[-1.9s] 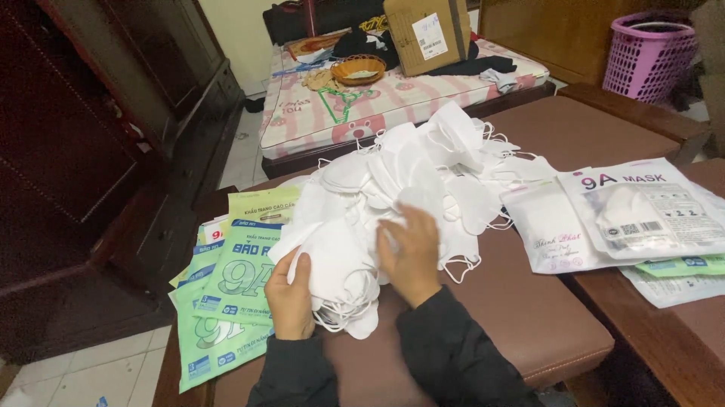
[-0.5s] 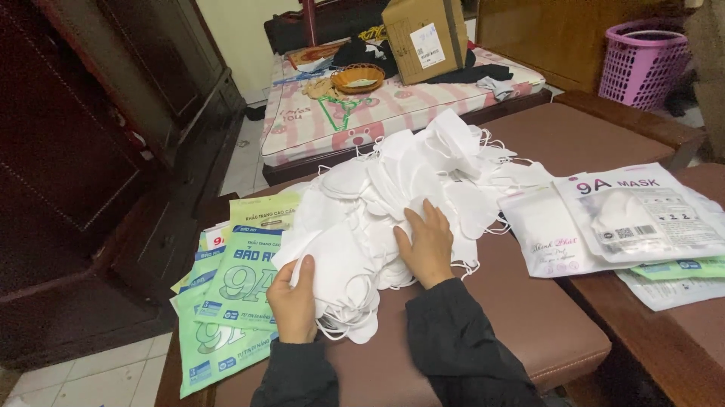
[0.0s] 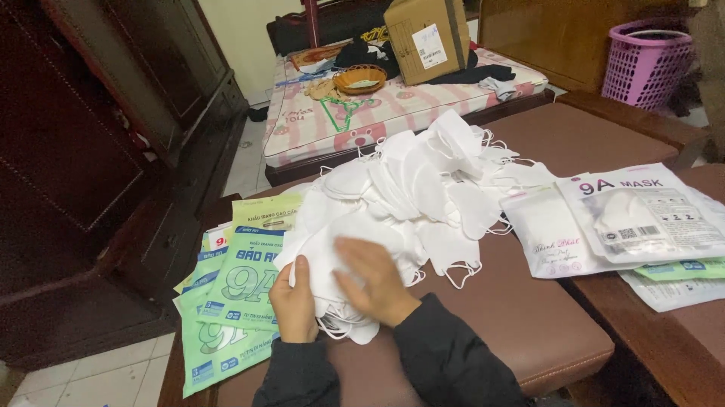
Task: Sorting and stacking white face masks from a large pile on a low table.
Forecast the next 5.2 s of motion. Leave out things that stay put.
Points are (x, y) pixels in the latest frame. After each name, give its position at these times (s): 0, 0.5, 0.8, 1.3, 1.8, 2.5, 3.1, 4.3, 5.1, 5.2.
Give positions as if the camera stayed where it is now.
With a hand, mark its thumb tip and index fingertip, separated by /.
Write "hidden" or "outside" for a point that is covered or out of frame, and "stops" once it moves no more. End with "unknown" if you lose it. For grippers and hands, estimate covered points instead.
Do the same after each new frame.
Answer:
stack of white face masks: (332, 271) (336, 272) (341, 272) (339, 272) (338, 272) (334, 272) (335, 273) (354, 295) stops
white face mask: (446, 243) (446, 243) (440, 246) (429, 250) (420, 254) (416, 257) (405, 262) hidden hidden hidden
left hand: (300, 263)/(306, 261) (307, 267)/(314, 259) (306, 266)/(312, 259) (305, 267)/(311, 259) (303, 266)/(307, 260) (300, 265)/(304, 258) (303, 266)/(306, 260) (338, 278)/(335, 269) stops
right hand: (339, 275)/(336, 246) (360, 259)/(356, 254) (433, 240)/(430, 227) (420, 235)/(418, 214) (418, 237)/(422, 210) (417, 247)/(425, 232) (410, 237)/(422, 237) (425, 245)/(437, 222) (428, 253)/(437, 230) (428, 252)/(438, 230)

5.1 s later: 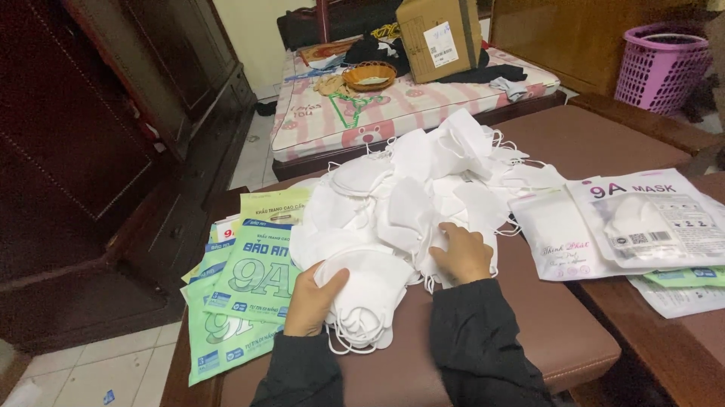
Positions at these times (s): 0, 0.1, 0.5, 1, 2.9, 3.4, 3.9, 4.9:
stack of white face masks: (362, 289) (362, 290) (362, 290) (360, 289) hidden hidden (336, 292) (329, 250)
white face mask: (431, 251) (430, 251) (431, 251) (436, 254) (421, 266) (397, 263) (383, 290) hidden
right hand: (436, 251)/(445, 228) (436, 250)/(445, 229) (436, 252)/(444, 232) (452, 231)/(450, 224) (437, 256)/(439, 243) (414, 238)/(412, 230) (380, 265)/(392, 261) (438, 246)/(427, 223)

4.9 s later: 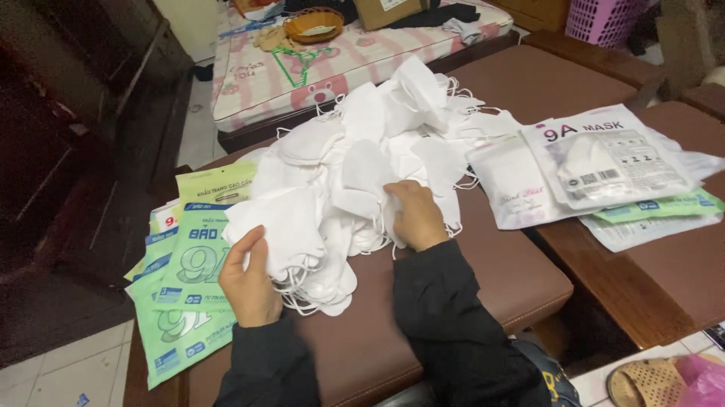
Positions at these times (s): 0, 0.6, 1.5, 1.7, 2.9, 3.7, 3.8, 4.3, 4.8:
stack of white face masks: (281, 232) (286, 234) (290, 232) (290, 233) (300, 244) (298, 237) (298, 243) (295, 237) (294, 230)
white face mask: (397, 217) (395, 220) (401, 214) (402, 215) (309, 235) hidden hidden hidden hidden
white face mask: (365, 173) (365, 173) (365, 173) (365, 173) (365, 173) (343, 195) (322, 207) (304, 223) (310, 226)
left hand: (262, 241)/(257, 232) (270, 242)/(268, 230) (272, 242)/(271, 230) (271, 242)/(271, 230) (286, 237)/(282, 227) (276, 236)/(270, 232) (276, 235)/(276, 231) (259, 232)/(273, 227) (259, 234)/(278, 230)
right hand: (398, 213)/(386, 190) (395, 216)/(393, 194) (419, 191)/(417, 171) (410, 186)/(423, 161) (329, 218)/(329, 195) (358, 204)/(353, 192) (322, 229)/(313, 220) (307, 253)/(307, 240) (295, 255)/(293, 254)

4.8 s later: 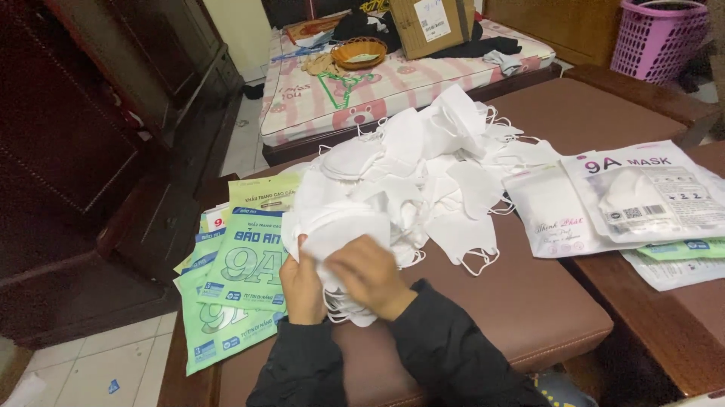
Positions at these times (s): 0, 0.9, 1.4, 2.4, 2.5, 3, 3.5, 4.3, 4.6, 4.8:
stack of white face masks: (331, 237) (321, 238) (318, 238) (333, 245) (333, 245) (323, 254) (336, 249) (335, 246) (329, 246) (328, 248)
white face mask: hidden hidden hidden (376, 200) (374, 200) (343, 227) hidden hidden hidden hidden
white face mask: (464, 235) (464, 235) (464, 235) (464, 235) (464, 235) (464, 235) (464, 235) (467, 224) (430, 210) (375, 230)
left hand: (299, 238)/(315, 236) (293, 241)/(289, 236) (293, 238)/(287, 233) (312, 239)/(305, 239) (314, 239)/(306, 240) (299, 236)/(302, 236) (309, 239)/(302, 239) (312, 234)/(301, 233) stops
right hand: (332, 260)/(331, 259) (385, 226)/(408, 196) (415, 206)/(424, 196) (382, 226)/(385, 200) (386, 216)/(386, 201) (333, 260)/(328, 246) (384, 224)/(384, 217) (438, 237)/(440, 224) (433, 221)/(437, 205) (389, 225)/(392, 209)

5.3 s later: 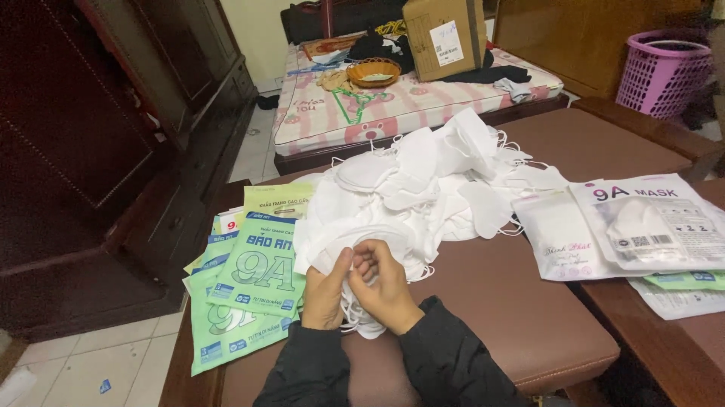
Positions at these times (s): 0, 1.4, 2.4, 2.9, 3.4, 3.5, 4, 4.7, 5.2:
stack of white face masks: (349, 254) (289, 241) (313, 249) (345, 249) (354, 263) (353, 263) (355, 257) (331, 247) (337, 253)
bunch of folded white masks: (365, 172) (367, 147) (457, 238) (453, 234) stops
white face mask: hidden hidden (482, 209) (485, 203) (381, 263) (377, 261) (363, 252) hidden hidden
left hand: (346, 248)/(347, 247) (260, 244)/(268, 246) (288, 241)/(288, 242) (333, 252)/(300, 223) (345, 257)/(305, 218) (344, 257)/(303, 218) (335, 248)/(320, 240) (305, 244)/(311, 242) (313, 247)/(317, 244)
right hand: (352, 271)/(356, 251) (402, 158)/(403, 150) (468, 273)/(471, 223) (503, 212)/(503, 210) (390, 248)/(393, 239) (378, 247)/(383, 237) (367, 239)/(377, 231) (456, 233)/(461, 218) (472, 266)/(466, 252)

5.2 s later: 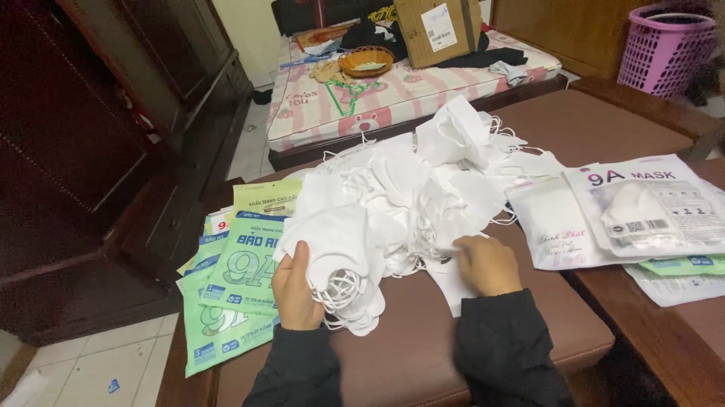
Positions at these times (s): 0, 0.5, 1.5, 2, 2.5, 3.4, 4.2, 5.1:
stack of white face masks: (325, 249) (348, 257) (348, 260) (339, 254) (347, 266) (337, 253) stops
white face mask: (457, 235) (385, 293) hidden hidden hidden hidden hidden hidden
white face mask: hidden hidden (445, 202) (448, 202) (370, 274) hidden hidden hidden
white face mask: hidden hidden hidden hidden hidden (440, 217) (419, 226) (345, 243)
left hand: (299, 243)/(305, 241) (325, 247)/(337, 249) (325, 246)/(329, 245) (316, 244)/(317, 242) (331, 248)/(345, 252) (316, 242)/(314, 239) stops
right hand: (464, 256)/(457, 242) (382, 267)/(386, 255) (433, 205)/(451, 183) (470, 183)/(465, 185) (361, 261)/(365, 252) (448, 208)/(463, 193) (428, 211)/(435, 197) (439, 219)/(459, 200)

